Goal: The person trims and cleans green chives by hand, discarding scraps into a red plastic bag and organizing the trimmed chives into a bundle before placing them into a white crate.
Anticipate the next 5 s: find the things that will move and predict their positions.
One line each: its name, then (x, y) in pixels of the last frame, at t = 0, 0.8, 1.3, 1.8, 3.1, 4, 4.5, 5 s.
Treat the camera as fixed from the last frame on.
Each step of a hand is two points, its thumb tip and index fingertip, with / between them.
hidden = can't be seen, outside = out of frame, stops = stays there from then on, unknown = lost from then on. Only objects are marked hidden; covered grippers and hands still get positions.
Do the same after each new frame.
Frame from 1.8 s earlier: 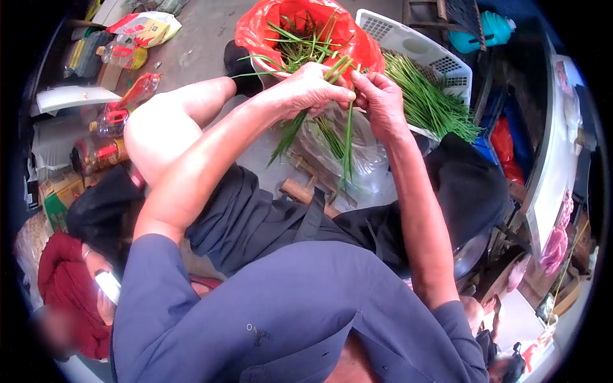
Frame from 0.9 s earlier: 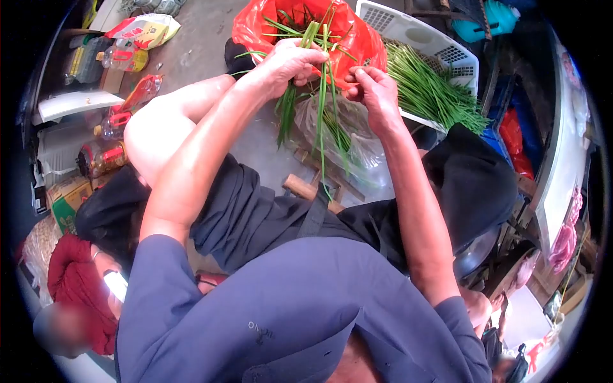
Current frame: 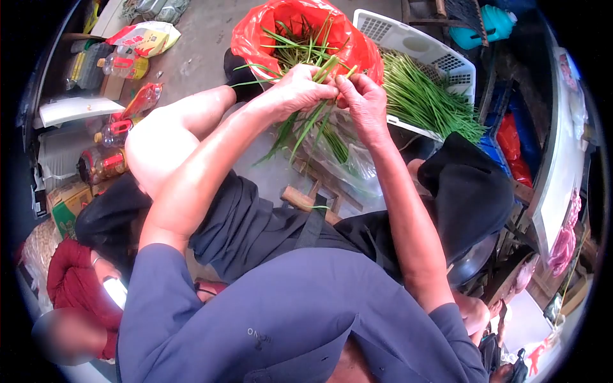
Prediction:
bundle of green chives: (299, 107) (297, 110) (299, 108) (300, 107) (296, 92) (281, 56) (283, 53) (279, 79)
single green chive stalk: (320, 111) (316, 115) (309, 128) (311, 122) (304, 94) (293, 41) (296, 41) hidden
left hand: (339, 90)/(333, 90) (337, 92)/(331, 91) (340, 97)/(335, 102) (340, 90)/(337, 96) (328, 65)/(325, 75) (305, 44)/(308, 40) (308, 44)/(310, 41) (307, 48)/(310, 47)
right hand: (341, 77)/(339, 85) (346, 71)/(342, 81) (360, 71)/(353, 85) (343, 72)/(336, 85) (352, 82)/(348, 83) (325, 134)/(327, 129) (325, 126)/(327, 121) (331, 131)/(333, 133)

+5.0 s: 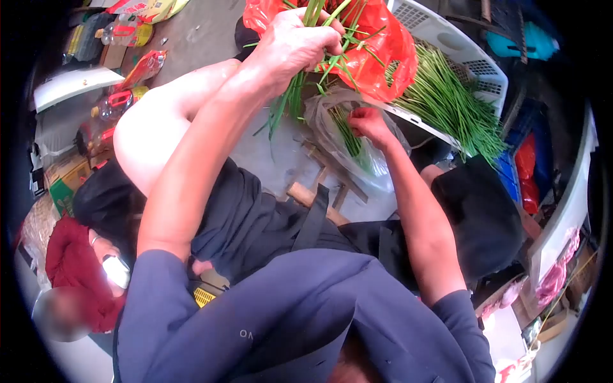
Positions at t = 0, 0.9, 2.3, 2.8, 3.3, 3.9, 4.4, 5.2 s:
bundle of green chives: (299, 69) (322, 121) (315, 77) (310, 46) (310, 52) (299, 90) (324, 120) (326, 107)
single green chive stalk: hidden (363, 119) (315, 122) (330, 33) hidden hidden hidden hidden
single green chive stalk: hidden hidden hidden hidden hidden (356, 137) (371, 137) (360, 130)
left hand: (339, 36)/(342, 33) (377, 119)/(369, 112) (353, 50)/(348, 59) (341, 18)/(343, 27) (350, 27)/(344, 33) (349, 55)/(343, 55) (375, 116)/(374, 113) (373, 91)/(368, 90)
right hand: (347, 120)/(349, 123) (382, 98)/(375, 99) (350, 120)/(350, 125) (338, 113)/(341, 115) (338, 114)/(343, 114) (354, 121)/(358, 122) (390, 92)/(387, 98) (388, 81)/(376, 85)

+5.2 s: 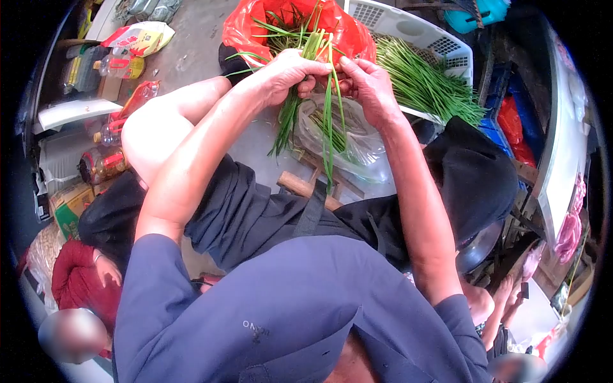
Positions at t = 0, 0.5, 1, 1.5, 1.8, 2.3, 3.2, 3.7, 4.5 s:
bundle of green chives: (295, 90) (295, 84) (295, 83) (298, 88) (301, 87) (293, 74) (297, 89) (253, 49) (237, 33)
single green chive stalk: (329, 105) (325, 98) (311, 100) (307, 103) (308, 99) (292, 98) (306, 99) (254, 58) (237, 46)
left hand: (331, 68)/(328, 69) (329, 66)/(325, 68) (327, 64)/(326, 67) (330, 69)/(328, 69) (337, 73)/(332, 74) (325, 70)/(323, 74) (331, 73)/(331, 82) (267, 6)/(284, 13) (250, 8)/(260, 7)
right hand: (343, 59)/(336, 67) (338, 67)/(337, 67) (374, 54)/(372, 53) (343, 56)/(343, 55) (338, 55)/(335, 65) (358, 57)/(353, 68) (357, 51)/(350, 63) (341, 10)/(335, 17) (330, 121)/(333, 123)

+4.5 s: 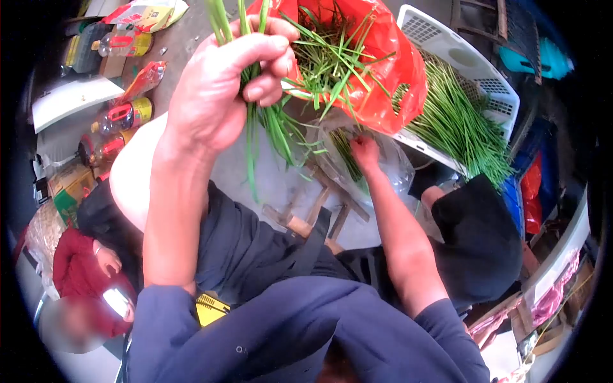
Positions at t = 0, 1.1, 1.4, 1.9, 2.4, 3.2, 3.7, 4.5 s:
bundle of green chives: (253, 81) (271, 98) (278, 120) (317, 177) (317, 164) (311, 160) (314, 155) (303, 159)
single green chive stalk: hidden hidden (348, 182) (359, 181) (327, 185) (336, 181) (355, 173) (317, 185)
left hand: (277, 38)/(295, 34) (287, 30)/(300, 23) (309, 69)/(318, 57) (372, 178)/(368, 169) (365, 158)/(362, 157) (364, 146)/(361, 147) (364, 142)/(361, 138) (349, 147)/(348, 145)
right hand: (352, 140)/(353, 142) (347, 141)/(349, 140) (353, 147)/(356, 157) (384, 140)/(375, 146) (395, 129)/(387, 132) (376, 128)/(365, 134) (373, 132)/(364, 130) (398, 106)/(392, 107)

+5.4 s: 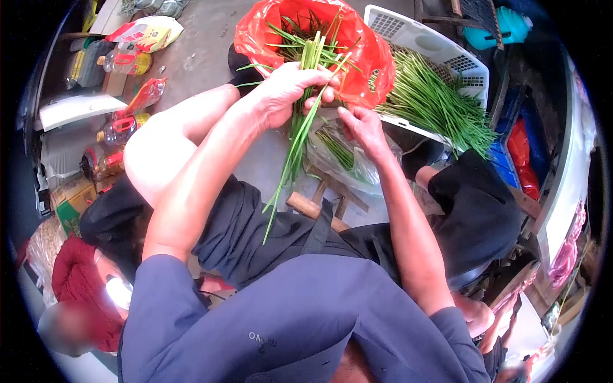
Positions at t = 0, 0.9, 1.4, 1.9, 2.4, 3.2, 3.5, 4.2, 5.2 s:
bundle of green chives: (305, 98) (302, 115) (300, 114) (294, 97) (295, 84) (282, 64) (284, 88) (306, 129) (304, 115)
single green chive stalk: (303, 132) (285, 122) (272, 124) hidden hidden hidden hidden hidden hidden
single green chive stalk: hidden hidden hidden hidden hidden hidden (340, 151) (347, 139) (321, 125)
left hand: (331, 75)/(335, 82) (333, 93)/(333, 101) (332, 93)/(334, 100) (319, 62)/(320, 71) (320, 61)/(322, 62) (307, 32)/(312, 37) (314, 48)/(315, 54) (351, 115)/(350, 118) (339, 97)/(332, 97)
right hand: (340, 110)/(346, 126) (341, 85)/(334, 94) (361, 72)/(355, 80) (346, 61)/(347, 69) (338, 136)/(343, 140) (330, 135)/(335, 135) (331, 136)/(335, 140) (370, 97)/(363, 98) (340, 110)/(339, 110)

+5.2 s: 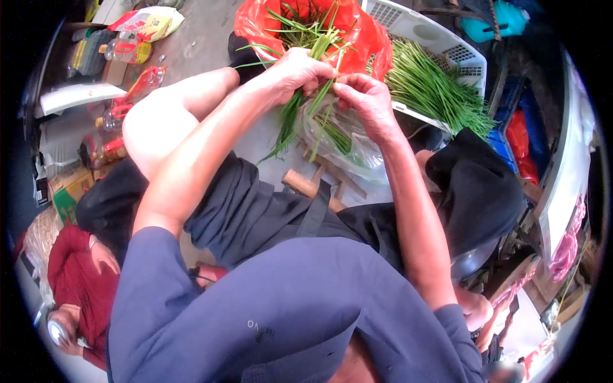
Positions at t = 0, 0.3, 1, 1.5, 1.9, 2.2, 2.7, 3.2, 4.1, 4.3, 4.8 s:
bundle of green chives: (301, 90) (299, 91) (303, 83) (301, 79) (307, 84) (306, 82) (304, 86) (288, 93) (287, 74) (264, 47) (241, 38)
single green chive stalk: (318, 100) (315, 97) (323, 101) (322, 91) (329, 96) (324, 96) (315, 97) (296, 110) (300, 91) (282, 66) (265, 52)
left hand: (336, 73)/(329, 73) (335, 76)/(330, 76) (336, 67)/(333, 69) (332, 58)/(330, 61) (339, 68)/(336, 71) (338, 66)/(336, 70) (333, 66)/(335, 73) (318, 75)/(318, 77) (315, 49)/(316, 55) (283, 14)/(291, 19) outside
right hand: (337, 84)/(336, 86) (356, 78)/(352, 80) (379, 46)/(378, 45) (367, 33)/(360, 40) (342, 54)/(338, 60) (342, 54)/(333, 60) (344, 55)/(336, 63) (350, 36)/(344, 40) (346, 36)/(344, 33) (324, 33)/(326, 37) (309, 26)/(308, 24)

